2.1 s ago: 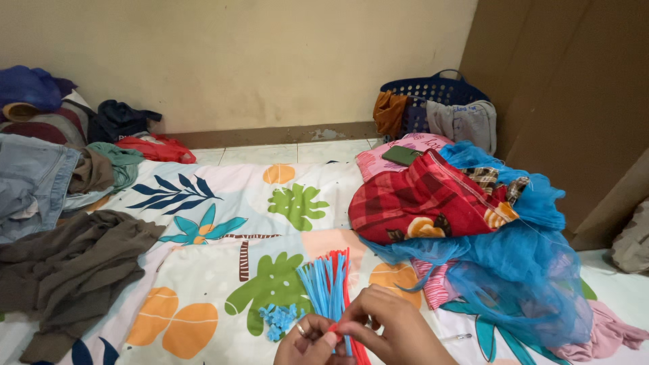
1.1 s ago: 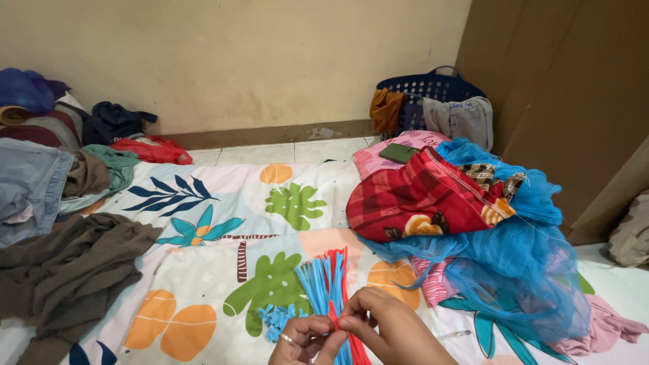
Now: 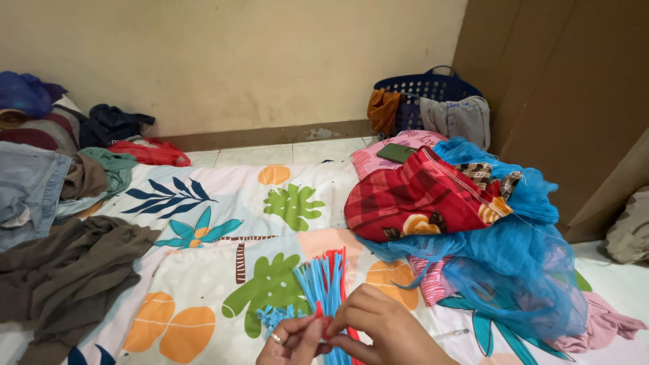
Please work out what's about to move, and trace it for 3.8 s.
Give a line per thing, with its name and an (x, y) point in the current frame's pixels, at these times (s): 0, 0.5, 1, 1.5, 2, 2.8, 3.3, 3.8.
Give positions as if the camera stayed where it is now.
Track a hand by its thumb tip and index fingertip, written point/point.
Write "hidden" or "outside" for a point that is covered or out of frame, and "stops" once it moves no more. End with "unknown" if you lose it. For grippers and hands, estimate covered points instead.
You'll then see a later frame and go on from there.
small red strip flower: (323, 323) (322, 332) (324, 318) (324, 317) (321, 326) (325, 333) (333, 343) (334, 331)
left hand: (323, 327)/(319, 325) (320, 328)/(308, 324) (331, 336)/(318, 327) (325, 336)/(316, 322) (316, 330)/(328, 338) (335, 351)/(321, 338) unknown
right hand: (327, 344)/(335, 338) (326, 345)/(331, 343) (332, 329)/(339, 329) (330, 327)/(335, 325) (324, 343)/(329, 338) (333, 351)/(325, 343) (335, 352)/(319, 340) (338, 354)/(324, 341)

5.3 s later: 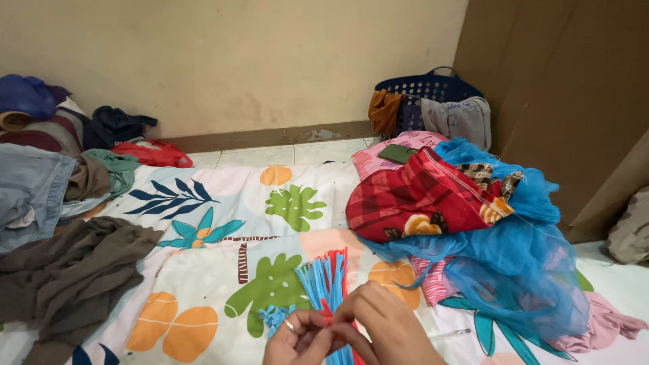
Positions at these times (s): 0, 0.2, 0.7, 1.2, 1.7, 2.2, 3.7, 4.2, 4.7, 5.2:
small red strip flower: (327, 314) (328, 311) (336, 313) (332, 304) (338, 319) (338, 322) (327, 321) (326, 322) (325, 322) (331, 323)
left hand: (334, 332)/(327, 329) (334, 327)/(329, 324) (342, 325)/(336, 324) (332, 314)/(327, 312) (330, 319)/(332, 317) (326, 321)/(330, 322) (323, 331)/(325, 330) (334, 336)/(324, 321) (328, 334)/(325, 327) (332, 335)/(328, 336)
right hand: (333, 330)/(342, 327) (339, 315)/(346, 321) (343, 313)/(352, 319) (339, 317)/(342, 313) (348, 322)/(346, 318) (343, 332)/(340, 320) (334, 328)/(344, 332) (334, 327)/(349, 330) (333, 330)/(344, 329) (337, 331)/(342, 328)

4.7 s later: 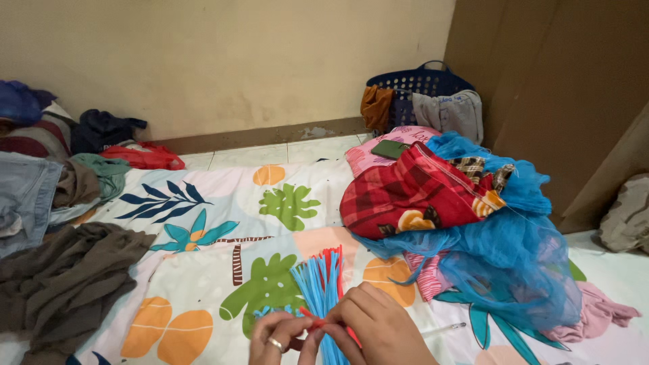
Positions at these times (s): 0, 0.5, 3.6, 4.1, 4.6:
small red strip flower: (316, 322) (324, 323) hidden hidden (324, 343)
right hand: (324, 331)/(336, 329) (328, 331)/(334, 328) outside outside (331, 342)/(337, 344)

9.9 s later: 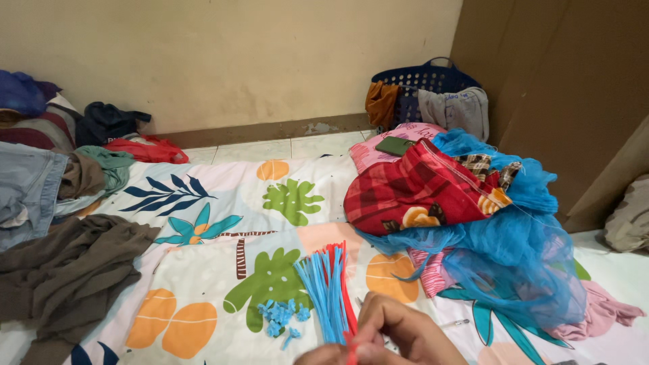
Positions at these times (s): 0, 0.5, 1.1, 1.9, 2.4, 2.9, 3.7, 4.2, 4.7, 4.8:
small red strip flower: (351, 353) (341, 351) (341, 334) (346, 338) (347, 342) (348, 347) (331, 334) (337, 338) (338, 326) (333, 322)
right hand: (357, 352)/(362, 352) (344, 343)/(358, 351) (356, 326)/(351, 328) (355, 334)/(352, 338) (356, 347)/(351, 339) (358, 355)/(356, 349) (341, 331)/(346, 334) (346, 334)/(346, 330) (344, 322)/(343, 324) (344, 318)/(343, 319)

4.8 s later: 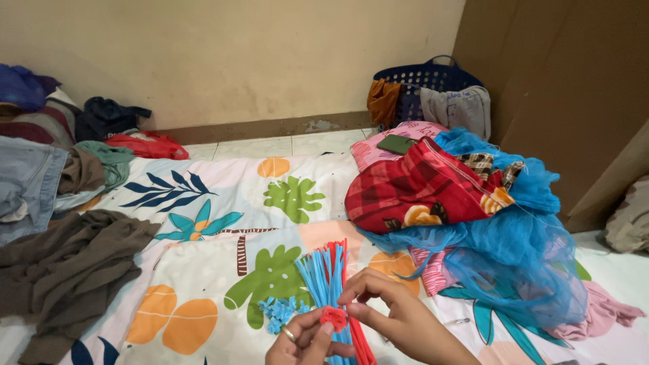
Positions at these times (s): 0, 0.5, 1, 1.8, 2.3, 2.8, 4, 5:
right hand: (346, 314)/(344, 315) (342, 320)/(356, 328) (342, 321)/(352, 328) (342, 319)/(359, 329) (343, 316)/(337, 315) (336, 315)/(344, 323) (335, 309)/(341, 314) (327, 317)/(329, 316)

